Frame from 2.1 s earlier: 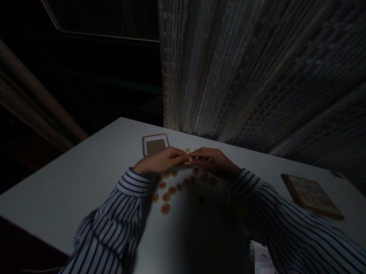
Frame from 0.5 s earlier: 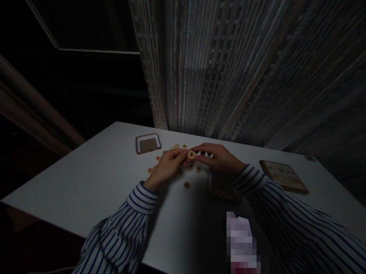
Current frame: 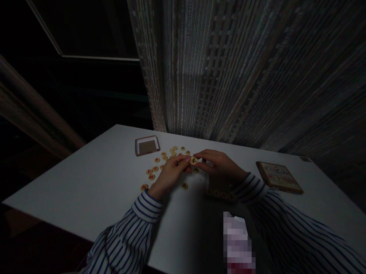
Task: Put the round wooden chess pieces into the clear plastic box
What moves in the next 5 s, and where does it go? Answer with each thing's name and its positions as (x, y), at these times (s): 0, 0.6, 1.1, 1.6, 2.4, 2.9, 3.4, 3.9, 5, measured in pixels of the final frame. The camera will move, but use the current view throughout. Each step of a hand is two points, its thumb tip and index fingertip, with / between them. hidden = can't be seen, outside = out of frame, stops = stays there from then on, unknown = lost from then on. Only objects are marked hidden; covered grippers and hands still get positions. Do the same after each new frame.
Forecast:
round wooden chess piece with black character: (194, 161) (202, 166) (204, 169) (205, 173) (208, 175) hidden hidden hidden hidden
left hand: (192, 159)/(195, 160) (201, 165)/(200, 163) (202, 169)/(201, 167) (206, 172)/(205, 171) (208, 175)/(206, 173) (205, 179)/(206, 177) (203, 185)/(208, 181) (204, 187)/(212, 186) (204, 188)/(212, 185)
right hand: (196, 166)/(191, 159) (203, 171)/(198, 163) (206, 174)/(201, 167) (209, 176)/(206, 175) (212, 178)/(207, 174) (213, 178)/(212, 177) (213, 183)/(213, 183) (211, 185)/(212, 185) (210, 186)/(211, 187)

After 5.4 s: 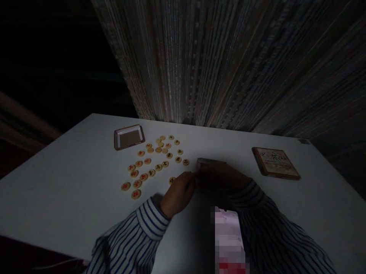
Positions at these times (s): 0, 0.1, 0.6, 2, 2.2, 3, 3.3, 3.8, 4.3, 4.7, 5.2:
left hand: (194, 182)/(203, 178) (194, 183)/(202, 178) (194, 183)/(202, 175) (190, 179)/(194, 168) (183, 169)/(184, 161) (164, 157)/(164, 156) (164, 158)/(162, 156) (161, 157)/(160, 154) (163, 158)/(162, 155) (168, 160)/(167, 156) (165, 164)/(166, 160)

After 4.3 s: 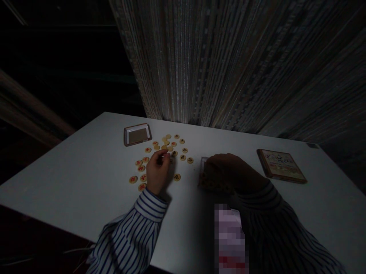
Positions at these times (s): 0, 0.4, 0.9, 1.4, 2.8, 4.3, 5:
left hand: (169, 154)/(168, 151) (173, 157)/(173, 153) (170, 160)/(172, 157) (171, 161)/(173, 160) (166, 166)/(168, 162) (133, 150)/(136, 149) (141, 146)/(143, 145)
right hand: (211, 166)/(208, 166) (211, 166)/(211, 168) (210, 165)/(208, 166) (208, 169)/(203, 169) (213, 166)/(207, 167) (209, 170)/(198, 170) (215, 157)/(207, 154)

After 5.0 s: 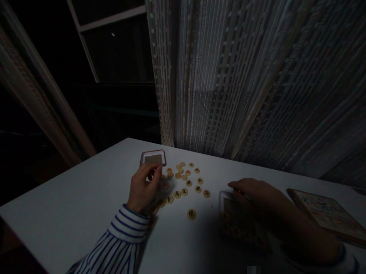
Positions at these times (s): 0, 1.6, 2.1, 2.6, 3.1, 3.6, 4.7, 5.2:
round wooden chess piece with black character: (170, 199) (170, 199) (170, 199) (170, 199) (171, 199) (174, 187) (177, 182) (177, 184)
left hand: (159, 169)/(161, 168) (162, 175)/(165, 171) (157, 172)/(161, 167) (159, 174)/(163, 169) (160, 175)/(164, 168) (167, 177)/(172, 171) (176, 181)/(179, 179) (174, 181)/(180, 175)

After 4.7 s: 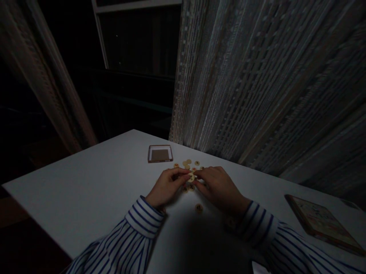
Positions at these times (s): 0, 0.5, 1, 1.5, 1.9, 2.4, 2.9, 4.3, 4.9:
round wooden chess piece with black character: (192, 177) (194, 178) (198, 186) (204, 193) (208, 197) (212, 198) (218, 201) (241, 187) (234, 192)
left hand: (191, 176)/(193, 174) (191, 176)/(194, 171) (196, 187)/(198, 181) (201, 196)/(205, 189) (206, 195)/(210, 191) (209, 195)/(212, 186) (215, 199)/(214, 196) (239, 187)/(236, 181) (234, 193)/(231, 189)
right hand: (195, 183)/(193, 176) (196, 184)/(194, 177) (200, 192)/(199, 187) (206, 203)/(207, 195) (215, 205)/(211, 199) (218, 207)/(211, 196) (221, 210)/(218, 201) (242, 194)/(239, 188) (234, 198)/(230, 190)

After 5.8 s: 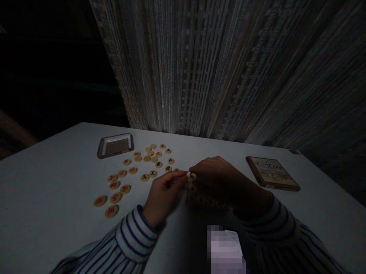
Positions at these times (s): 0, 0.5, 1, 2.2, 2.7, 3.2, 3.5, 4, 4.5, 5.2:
left hand: (189, 178)/(190, 174) (187, 181)/(190, 176) (188, 194)/(192, 181) (188, 202)/(193, 187) stops
right hand: (194, 180)/(192, 178) (196, 183)/(193, 179) (200, 184)/(198, 181) (205, 189)/(206, 190) (206, 188)/(207, 191) (208, 190)/(207, 192) (206, 189)/(205, 191) (206, 190)/(206, 192) (206, 190)/(206, 192) (207, 188)/(206, 188)

